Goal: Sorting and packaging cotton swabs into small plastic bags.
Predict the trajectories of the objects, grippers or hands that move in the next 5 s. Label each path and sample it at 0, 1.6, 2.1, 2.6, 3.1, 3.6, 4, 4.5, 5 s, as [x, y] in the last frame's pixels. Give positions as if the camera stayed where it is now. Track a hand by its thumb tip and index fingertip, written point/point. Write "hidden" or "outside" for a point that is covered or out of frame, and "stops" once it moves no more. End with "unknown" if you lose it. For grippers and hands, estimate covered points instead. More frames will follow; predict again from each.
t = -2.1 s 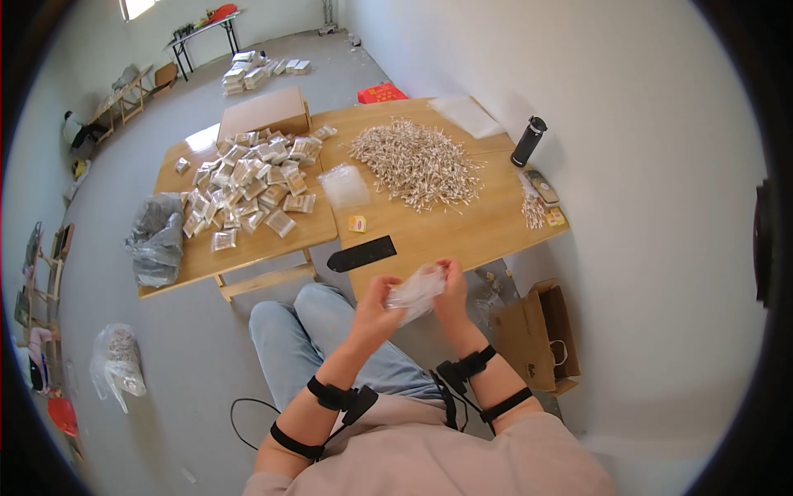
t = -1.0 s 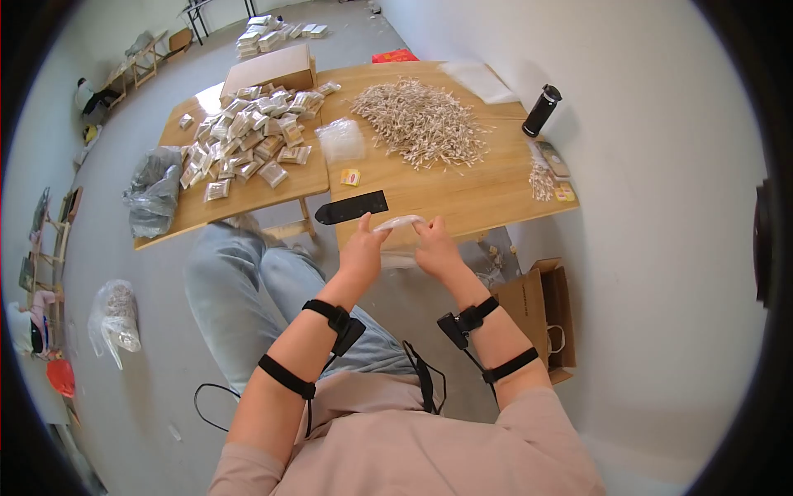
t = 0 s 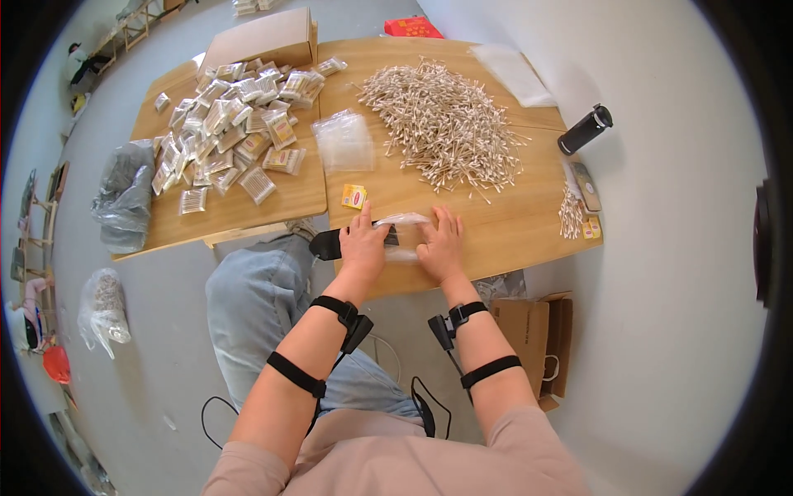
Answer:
large clear plastic bag: [403, 236] [406, 227] [406, 227] [406, 227] [407, 220] [410, 219] [410, 218] [410, 222] [402, 221]
small packet of cotton swabs: [258, 185] [267, 186] [283, 168] [385, 269] [400, 220] [400, 218] [399, 220] [401, 221] [395, 219]
left hand: [377, 243]/[385, 228] [287, 195]/[270, 165] [273, 154]/[309, 144] [403, 297]/[406, 265] [378, 238]/[389, 218] [377, 234]/[388, 216] [380, 237]/[393, 222] [311, 170]/[295, 153] [286, 173]/[279, 159]
right hand: [427, 243]/[420, 224] [442, 234]/[451, 217] [459, 230]/[471, 219] [400, 295]/[385, 273] [414, 236]/[406, 218] [414, 238]/[400, 221] [418, 238]/[397, 221] [417, 236]/[409, 215] [409, 240]/[406, 223]

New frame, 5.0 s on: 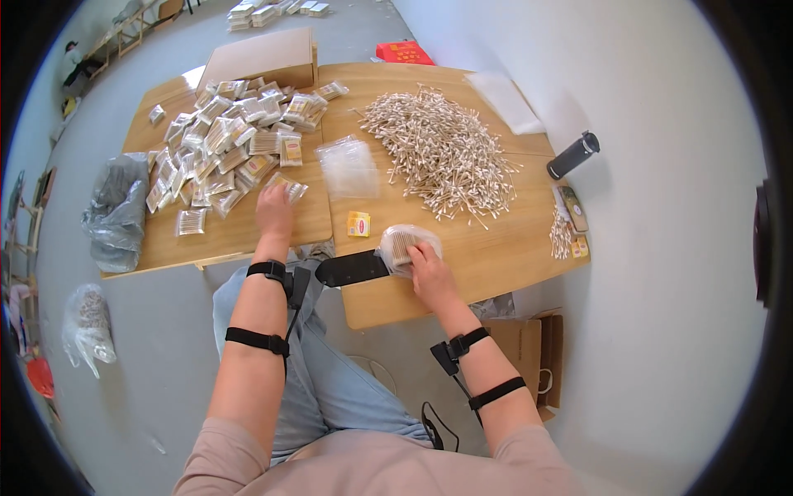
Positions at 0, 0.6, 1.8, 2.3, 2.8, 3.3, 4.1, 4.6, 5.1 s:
small packet of cotton swabs: [256, 169] [256, 169] [292, 162] [413, 281] [424, 266] [420, 256] [417, 265] hidden hidden
small packet of cotton swabs: [287, 188] [294, 202] stops
left hand: [291, 197]/[284, 184] [309, 218]/[286, 191] [276, 170]/[278, 169] [398, 255]/[398, 262] [393, 280]/[405, 269] [420, 270]/[411, 252] [404, 274]/[410, 258] [405, 268]/[404, 248] [400, 271]/[400, 248]
right hand: [415, 267]/[412, 251] [413, 273]/[408, 255] [418, 279]/[418, 264] [427, 285]/[428, 262] [436, 275]/[432, 261] [424, 266]/[431, 243] [422, 282]/[421, 261] [414, 259]/[416, 233] [409, 255]/[416, 231]

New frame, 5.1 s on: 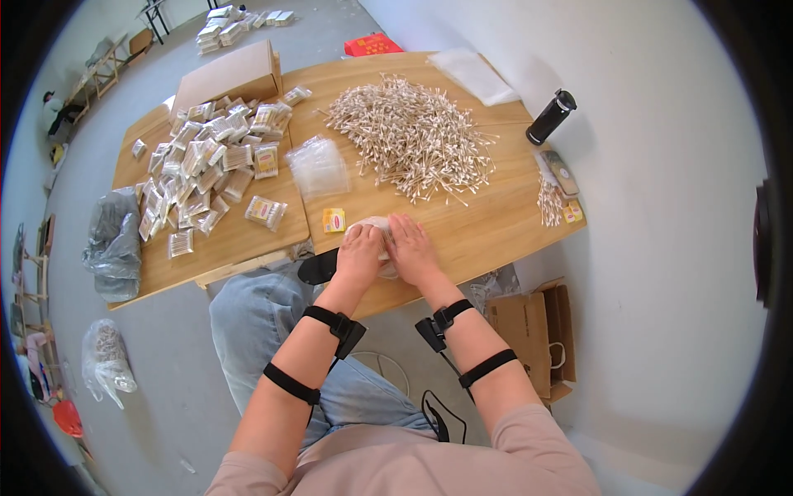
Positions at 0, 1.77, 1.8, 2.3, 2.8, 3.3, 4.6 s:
small packet of cotton swabs: [265, 211] [352, 247] [356, 250] [384, 280] [385, 260] [382, 235] [390, 236]
left hand: [382, 260]/[377, 236] [342, 236]/[343, 225] [349, 242]/[351, 232] [388, 296]/[390, 284] [365, 263]/[365, 247] [370, 271]/[370, 245] [249, 221]/[249, 212]
right hand: [388, 243]/[392, 217] [386, 262]/[391, 245] [376, 264]/[381, 247] [412, 254]/[417, 245] [394, 256]/[398, 245] [387, 241]/[390, 222] [416, 293]/[412, 285]

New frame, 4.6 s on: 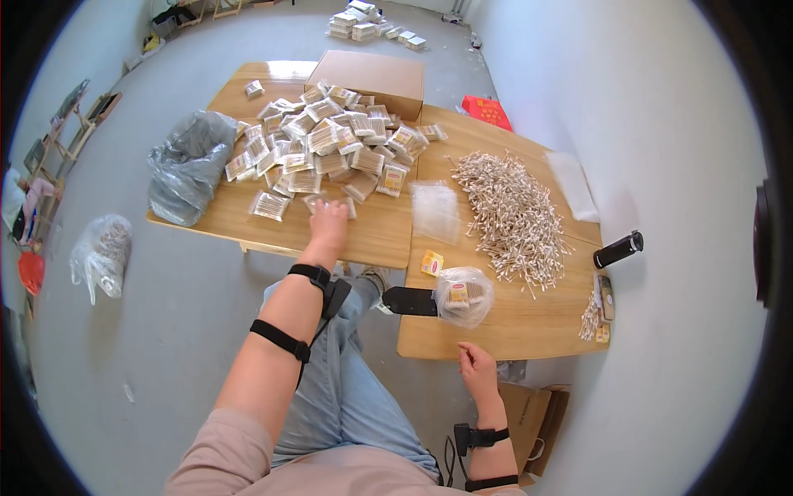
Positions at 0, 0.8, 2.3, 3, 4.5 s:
small packet of cotton swabs: [326, 205] [464, 302] [456, 303] [454, 308] [452, 315]
left hand: [339, 220]/[342, 212] [441, 299]/[438, 295] [446, 316]/[458, 305] [453, 327]/[456, 320] [349, 222]/[347, 209]
right hand: [463, 351]/[462, 344] [441, 313]/[441, 305] [471, 310]/[472, 300] [471, 328]/[479, 312] [478, 325]/[482, 306]

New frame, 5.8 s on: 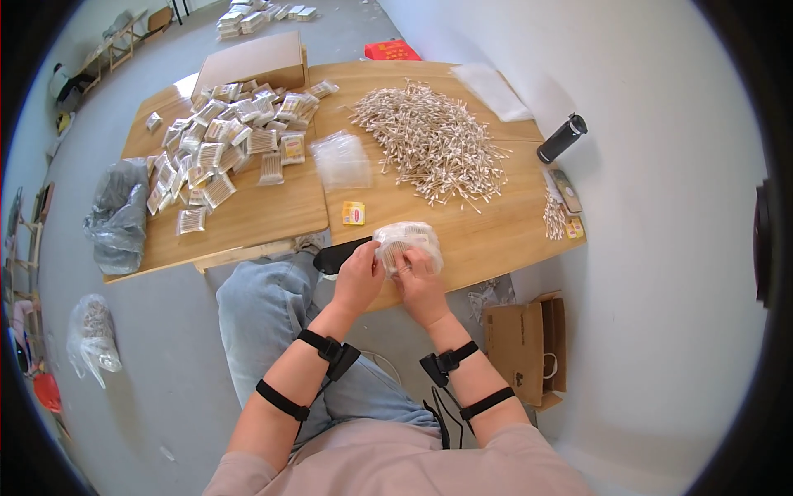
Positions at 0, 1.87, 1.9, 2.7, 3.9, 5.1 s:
large clear plastic bag: [408, 249] [396, 243] [397, 243] [399, 239] [392, 234] [403, 263]
small packet of cotton swabs: [270, 169] [255, 183] [255, 184] [431, 258] [398, 232] hidden
left hand: [378, 261]/[376, 245] [247, 186]/[244, 185] [243, 186]/[241, 185] [403, 269]/[408, 249] [402, 249]/[406, 233] [352, 259]/[350, 241]
right hand: [401, 275]/[397, 255] [427, 290]/[421, 278] [426, 290]/[420, 278] [437, 264]/[436, 251] [419, 247]/[416, 239] [418, 273]/[416, 229]

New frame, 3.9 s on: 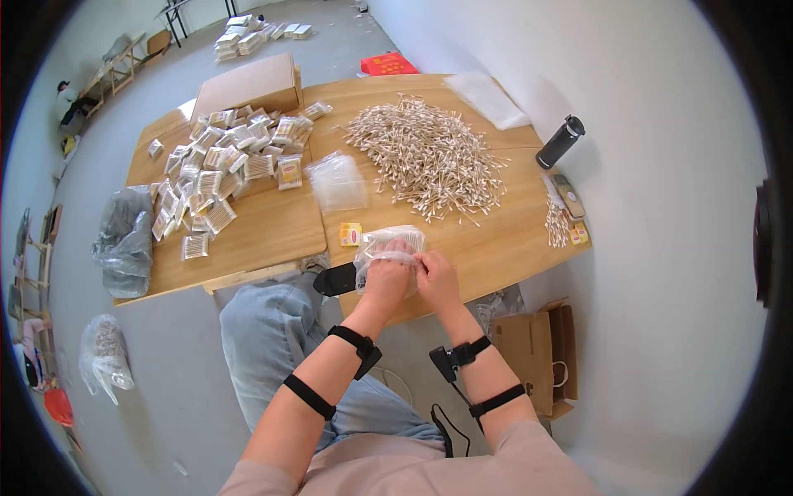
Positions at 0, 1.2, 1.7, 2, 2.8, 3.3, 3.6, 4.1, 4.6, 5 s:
large clear plastic bag: [390, 253] [401, 283] [405, 280] [405, 280] [405, 263] [400, 265] [401, 275] [401, 274] [398, 270] [400, 256]
small packet of cotton swabs: [195, 247] [195, 247] [206, 248] [291, 293] [397, 280] [389, 264] hidden hidden hidden hidden
small packet of cotton swabs: [219, 217] [219, 217] [219, 217] [219, 217] [219, 217] [219, 217] [219, 220] [268, 214] [424, 298] [418, 272]
left hand: [403, 267]/[406, 251] [352, 280]/[350, 262] [218, 253]/[197, 241] [292, 317]/[290, 268] [385, 293]/[382, 275] [395, 299]/[396, 281] [250, 229]/[241, 220] [266, 231]/[266, 221] [389, 293]/[398, 273] [414, 293]/[418, 272]
right hand: [420, 265]/[417, 257] [419, 290]/[414, 247] [461, 308]/[463, 289] [393, 332]/[391, 302] [400, 289]/[396, 268] [397, 286]/[390, 254] [417, 303]/[406, 280] [441, 310]/[433, 295] [434, 299]/[431, 281] [428, 278]/[424, 258]

